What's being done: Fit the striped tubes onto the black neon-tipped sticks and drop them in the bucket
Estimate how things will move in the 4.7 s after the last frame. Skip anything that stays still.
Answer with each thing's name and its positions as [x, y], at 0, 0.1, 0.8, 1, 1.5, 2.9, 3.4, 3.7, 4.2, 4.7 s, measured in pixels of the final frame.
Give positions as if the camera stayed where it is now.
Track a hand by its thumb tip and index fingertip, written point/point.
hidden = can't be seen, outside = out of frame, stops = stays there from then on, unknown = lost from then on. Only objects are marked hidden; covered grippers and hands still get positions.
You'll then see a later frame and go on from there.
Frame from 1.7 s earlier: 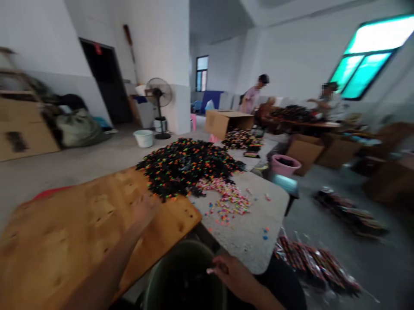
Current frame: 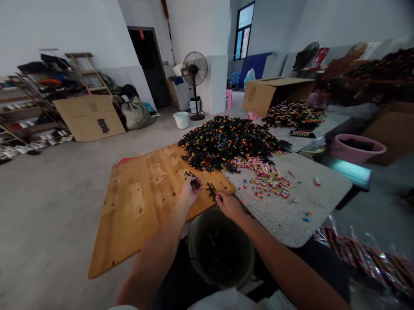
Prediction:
black neon-tipped stick: [193, 182] [194, 182] [207, 183] [208, 184] [210, 186] hidden hidden hidden hidden hidden
black neon-tipped stick: [212, 190] [209, 186] hidden hidden hidden [209, 185] [213, 186] [216, 188] [221, 190] [223, 193]
pink striped tube: hidden hidden hidden hidden hidden hidden hidden [239, 182] [231, 190] [237, 192]
left hand: [196, 178]/[196, 179] [197, 178]/[196, 180] [209, 176]/[214, 185] [210, 176]/[216, 184] [212, 177]/[218, 186] [202, 183]/[201, 185] unknown
right hand: [218, 197]/[217, 196] [216, 194]/[214, 194] [220, 200]/[216, 196] [221, 200]/[217, 196] [220, 199]/[221, 208] [235, 221]/[232, 222] [244, 184]/[247, 181] [234, 188]/[234, 184] [226, 192]/[227, 194] [239, 187]/[239, 195]

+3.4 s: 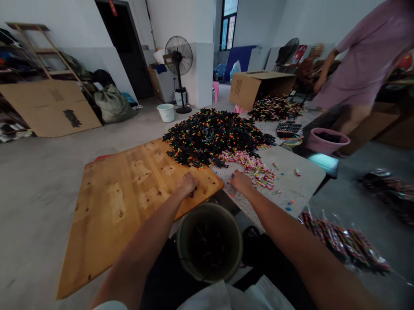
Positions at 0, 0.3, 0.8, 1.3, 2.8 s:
black neon-tipped stick: [201, 184] [203, 185] [209, 188] [211, 191] [216, 201]
pink striped tube: hidden [227, 177] [220, 187] [225, 189] [225, 193]
right hand: [232, 179]/[234, 176] [223, 184]/[222, 179] [214, 190]/[215, 192] [227, 185]/[228, 192] [227, 189]/[227, 192]

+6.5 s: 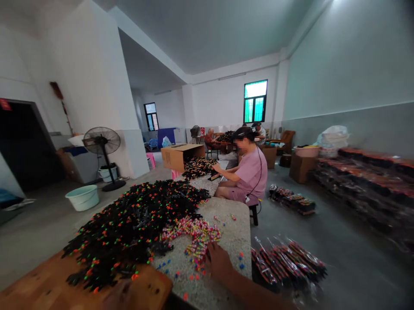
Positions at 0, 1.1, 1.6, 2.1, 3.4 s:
black neon-tipped stick: hidden [123, 297] [117, 303] outside [143, 308]
pink striped tube: hidden hidden hidden [188, 304] outside
left hand: [135, 277]/[131, 267] [104, 301]/outside unknown
right hand: [208, 255]/[206, 248] [206, 258]/[203, 256] [205, 254]/[204, 257] [185, 309]/[190, 306] outside

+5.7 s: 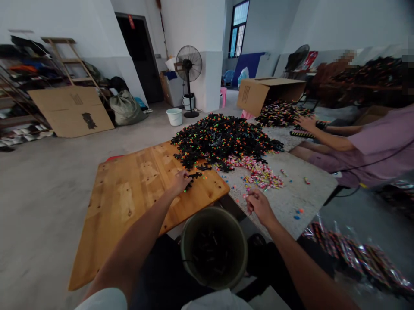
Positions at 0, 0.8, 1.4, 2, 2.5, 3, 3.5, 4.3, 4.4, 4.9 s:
black neon-tipped stick: [194, 176] [217, 192] [218, 197] [212, 232] hidden hidden hidden hidden hidden hidden
pink striped tube: [248, 195] [229, 186] [229, 194] [222, 230] hidden hidden hidden hidden hidden hidden
black neon-tipped stick: [189, 185] [189, 185] [189, 185] [189, 185] [190, 185] [204, 189] [223, 195] [226, 199] stops
pink striped tube: hidden hidden hidden hidden hidden [238, 186] [231, 188] [232, 193] [232, 193] [229, 198]
left hand: [191, 178]/[190, 178] [229, 197]/[228, 194] [230, 204]/[231, 198] [216, 217]/[217, 212] [195, 181]/[192, 182] [209, 185]/[210, 182] [229, 197]/[233, 196] [232, 202]/[231, 208] [232, 202]/[231, 208] [229, 195]/[230, 209]
right hand: [246, 197]/[248, 196] [233, 186]/[231, 185] [231, 194]/[230, 194] [244, 198]/[240, 200] [260, 186]/[260, 182] [239, 186]/[239, 186] [233, 187]/[232, 187] [232, 187]/[232, 192] [232, 187]/[233, 192] [231, 189]/[232, 196]

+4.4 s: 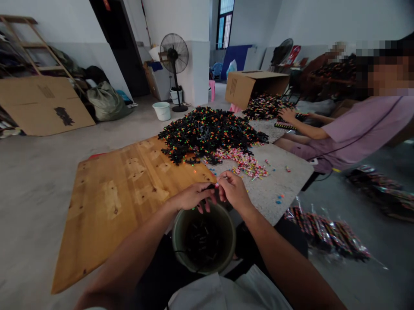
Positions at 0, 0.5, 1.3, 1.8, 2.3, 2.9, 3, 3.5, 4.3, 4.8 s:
black neon-tipped stick: [210, 189] [212, 190] [208, 216] hidden hidden hidden hidden hidden hidden hidden
pink striped tube: [217, 184] [215, 189] [213, 222] hidden hidden hidden hidden hidden hidden hidden
black neon-tipped stick: hidden hidden hidden [196, 160] [200, 168] [207, 183] [208, 184] [209, 189] hidden hidden
pink striped tube: hidden hidden hidden hidden [231, 175] [219, 179] [220, 181] [221, 189] hidden hidden
left hand: [218, 192]/[218, 198] [214, 186]/[216, 199] [212, 219]/[212, 220] [196, 163]/[198, 160] unknown
right hand: [217, 178]/[219, 183] [217, 181]/[218, 187] [227, 193]/[227, 197] [249, 171]/[247, 171] [229, 175]/[230, 176] [222, 180]/[217, 179] [222, 182]/[218, 181] [224, 190]/[219, 190] [240, 173]/[239, 171] [237, 175]/[237, 174]

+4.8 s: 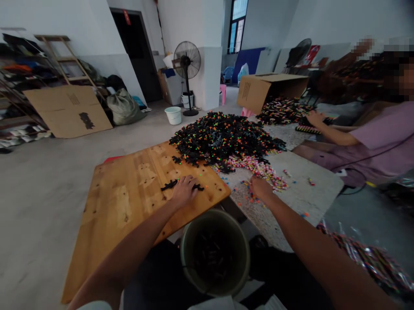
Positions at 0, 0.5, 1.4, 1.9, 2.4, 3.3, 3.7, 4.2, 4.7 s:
black neon-tipped stick: [197, 187] [196, 184] [218, 200] [217, 204] hidden hidden hidden hidden hidden
pink striped tube: hidden [239, 189] [231, 195] [230, 205] hidden hidden hidden hidden hidden
black neon-tipped stick: [173, 183] [175, 195] [175, 195] [175, 195] [178, 193] [180, 192] [200, 193] [202, 194] [203, 191]
pink striped tube: hidden hidden hidden hidden [255, 187] [228, 196] [216, 198] [222, 197] [229, 196]
left hand: [197, 190]/[199, 185] [197, 186]/[198, 184] [228, 206]/[228, 201] [229, 212]/[232, 205] unknown
right hand: [252, 185]/[252, 184] [237, 189]/[238, 190] [231, 196]/[228, 194] [231, 208]/[227, 206] [255, 189]/[251, 189] [228, 195]/[231, 196] [215, 199]/[217, 198] [222, 199]/[223, 197] [228, 197]/[229, 196]

